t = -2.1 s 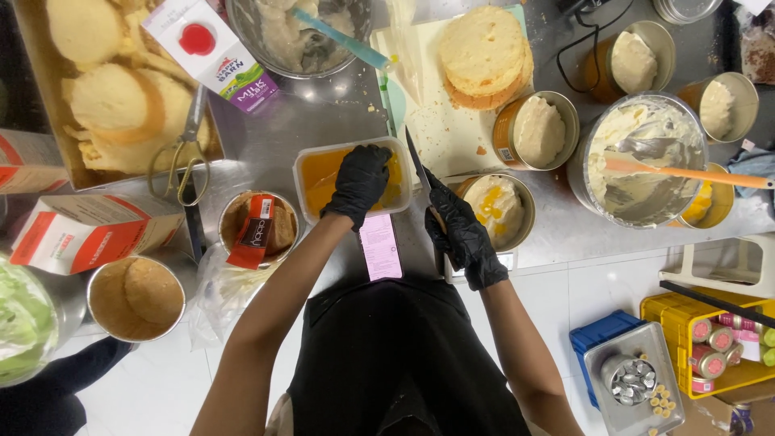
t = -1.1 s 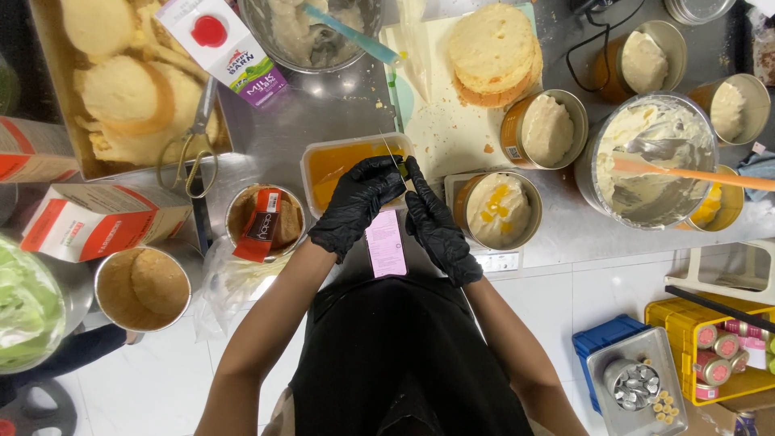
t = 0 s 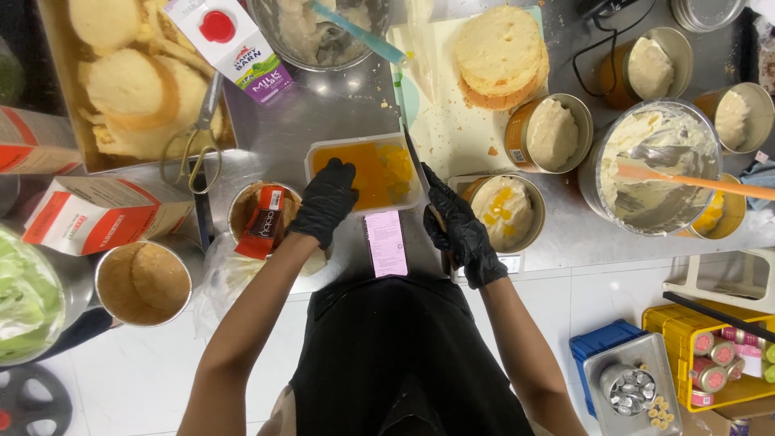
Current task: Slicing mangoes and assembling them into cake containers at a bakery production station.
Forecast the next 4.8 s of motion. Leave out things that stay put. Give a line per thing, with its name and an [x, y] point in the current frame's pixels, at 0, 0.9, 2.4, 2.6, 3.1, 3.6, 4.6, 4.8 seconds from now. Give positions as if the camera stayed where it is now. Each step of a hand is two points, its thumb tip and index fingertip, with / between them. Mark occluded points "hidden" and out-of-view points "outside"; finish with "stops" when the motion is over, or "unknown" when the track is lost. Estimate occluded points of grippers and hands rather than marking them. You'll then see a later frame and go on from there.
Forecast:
kitchen knife: [423, 179] [406, 210] [411, 201] [413, 214] [423, 195] [417, 191] stops
mango slice: hidden [385, 204] [403, 187] [382, 205] [392, 194] [398, 189] [397, 171] [397, 173]
left hand: [355, 190]/[350, 175] [387, 199]/[390, 187] [395, 200]/[399, 194] [373, 191]/[395, 187] [390, 182]/[400, 173] [392, 181]/[397, 168] [391, 185]/[394, 159] [393, 187]/[397, 161]
right hand: [434, 193]/[421, 171] [412, 224]/[410, 186] [420, 221]/[421, 181] [427, 230]/[416, 201] [434, 210]/[429, 175] [420, 208]/[421, 172] [413, 200]/[408, 171] [419, 194]/[414, 170]

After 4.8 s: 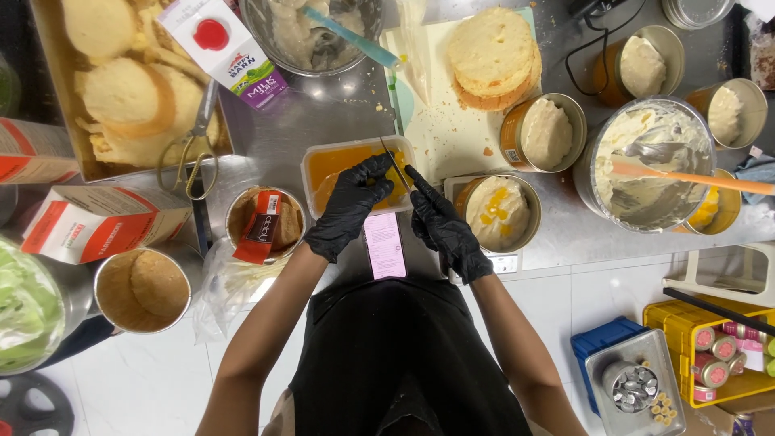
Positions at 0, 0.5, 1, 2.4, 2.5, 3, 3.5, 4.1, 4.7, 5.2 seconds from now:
mango slice: [391, 174] [368, 179] [392, 184] [395, 188] [396, 188] hidden hidden hidden hidden hidden
left hand: [388, 188]/[390, 162] [364, 167]/[372, 147] [394, 196]/[393, 149] [395, 198]/[402, 149] [394, 195]/[403, 148] [382, 184]/[400, 140] [360, 192]/[353, 172] [387, 198]/[386, 169] [382, 215]/[382, 181] [396, 204]/[407, 174]
right hand: [413, 195]/[408, 171] [416, 193]/[412, 166] [415, 219]/[410, 179] [412, 219]/[405, 187] [417, 216]/[411, 188] [426, 197]/[417, 171] [426, 199]/[416, 174] [409, 223]/[408, 178] [407, 215]/[401, 186] [423, 212]/[405, 194]

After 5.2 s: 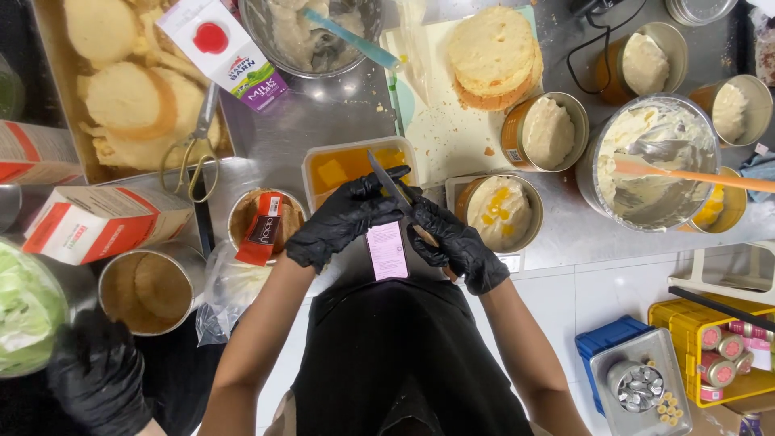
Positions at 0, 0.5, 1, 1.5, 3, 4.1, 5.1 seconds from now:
kitchen knife: [402, 201] [411, 197] [416, 205] [422, 207] [409, 189] [410, 190] [403, 205]
mango slice: [387, 191] [401, 177] [391, 195] [398, 212] [377, 173] [370, 179] [391, 188]
left hand: [394, 205]/[405, 175] [394, 193]/[400, 168] [375, 193]/[392, 181] [398, 202]/[410, 194] [378, 181]/[382, 163] [388, 187]/[385, 159] [386, 199]/[391, 182]
right hand: [422, 213]/[404, 195] [415, 212]/[421, 172] [426, 217]/[415, 186] [435, 221]/[421, 184] [418, 202]/[412, 174] [418, 199]/[410, 174] [415, 225]/[409, 186]

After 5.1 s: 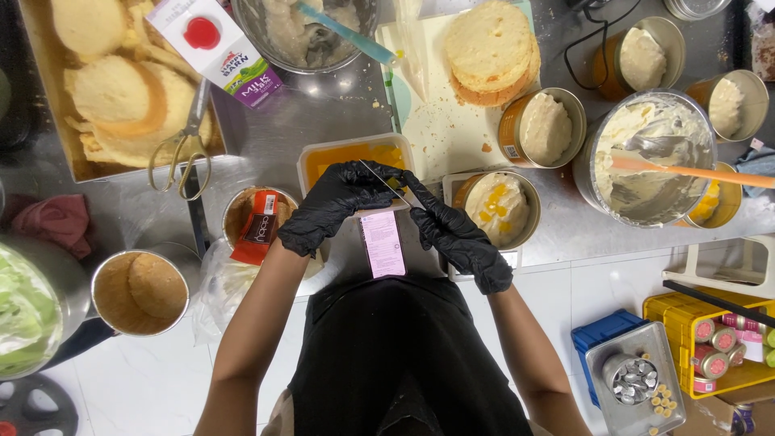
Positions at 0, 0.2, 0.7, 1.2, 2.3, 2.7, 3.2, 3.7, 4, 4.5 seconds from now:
kitchen knife: [404, 201] [404, 201] [406, 197] [402, 197] [417, 180] [421, 179] [414, 190] [396, 206] [398, 211] [398, 218]
mango slice: [392, 184] [396, 188] [380, 173] [391, 179] hidden hidden hidden hidden hidden hidden
left hand: [388, 195]/[393, 178] [389, 200]/[394, 180] [380, 182]/[379, 161] [384, 188]/[388, 165] [392, 172]/[393, 144] [338, 181]/[337, 171] [347, 183]/[337, 149] [358, 169]/[377, 160] [363, 183]/[377, 170] [366, 207]/[378, 171]
right hand: [416, 222]/[411, 182] [412, 220]/[407, 179] [413, 206]/[406, 176] [407, 211]/[403, 174] [430, 189]/[420, 166] [430, 189]/[418, 171] [421, 197]/[410, 175] [404, 223]/[400, 182] [410, 232]/[406, 188] [412, 239]/[404, 190]

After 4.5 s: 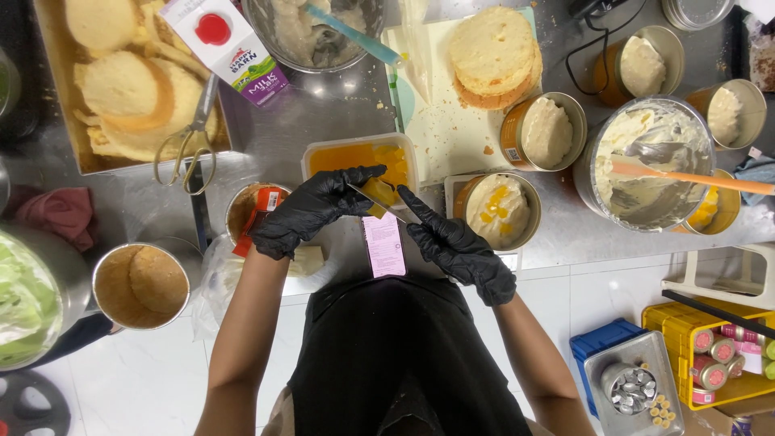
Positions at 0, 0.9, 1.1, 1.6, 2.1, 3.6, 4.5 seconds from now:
kitchen knife: [401, 218] [401, 212] [404, 206] [415, 201] [402, 206] [418, 190] [411, 185]
mango slice: [379, 197] [370, 203] [378, 196] [395, 181] [395, 190] [385, 190] [377, 178]
left hand: [369, 206]/[381, 171] [365, 219]/[387, 180] [362, 206]/[372, 169] [384, 186]/[392, 172] [383, 202]/[392, 182] [384, 179]/[394, 174] [388, 179]/[388, 158]
right hand: [414, 239]/[407, 190] [416, 226]/[403, 208] [423, 216]/[412, 215] [422, 213]/[421, 176] [409, 222]/[407, 180] [429, 202]/[414, 179] [418, 194]/[412, 174]

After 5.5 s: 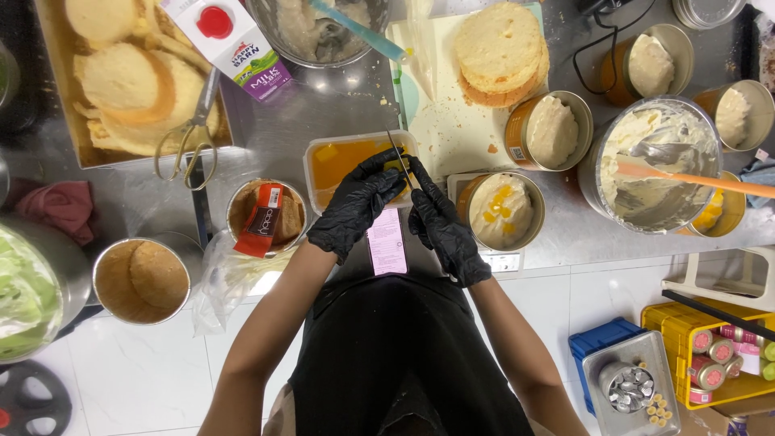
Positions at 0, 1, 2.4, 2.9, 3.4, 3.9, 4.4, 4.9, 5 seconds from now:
kitchen knife: [411, 185] [407, 184] [414, 183] [416, 189] [409, 198] [405, 222] [415, 189] stops
mango slice: hidden hidden hidden [404, 176] [399, 188] [367, 209] [396, 183] stops
left hand: [392, 171]/[399, 153] [394, 170]/[400, 157] [340, 167]/[337, 152] [391, 173]/[401, 160] [390, 186]/[398, 173] [382, 204]/[385, 205] [392, 174]/[399, 178] stops
right hand: [412, 197]/[412, 165] [411, 197]/[411, 171] [420, 188]/[413, 168] [420, 197]/[419, 164] [414, 213]/[414, 171] [423, 238]/[407, 201] [422, 203]/[418, 166] [416, 205]/[416, 165] [417, 201]/[411, 170]

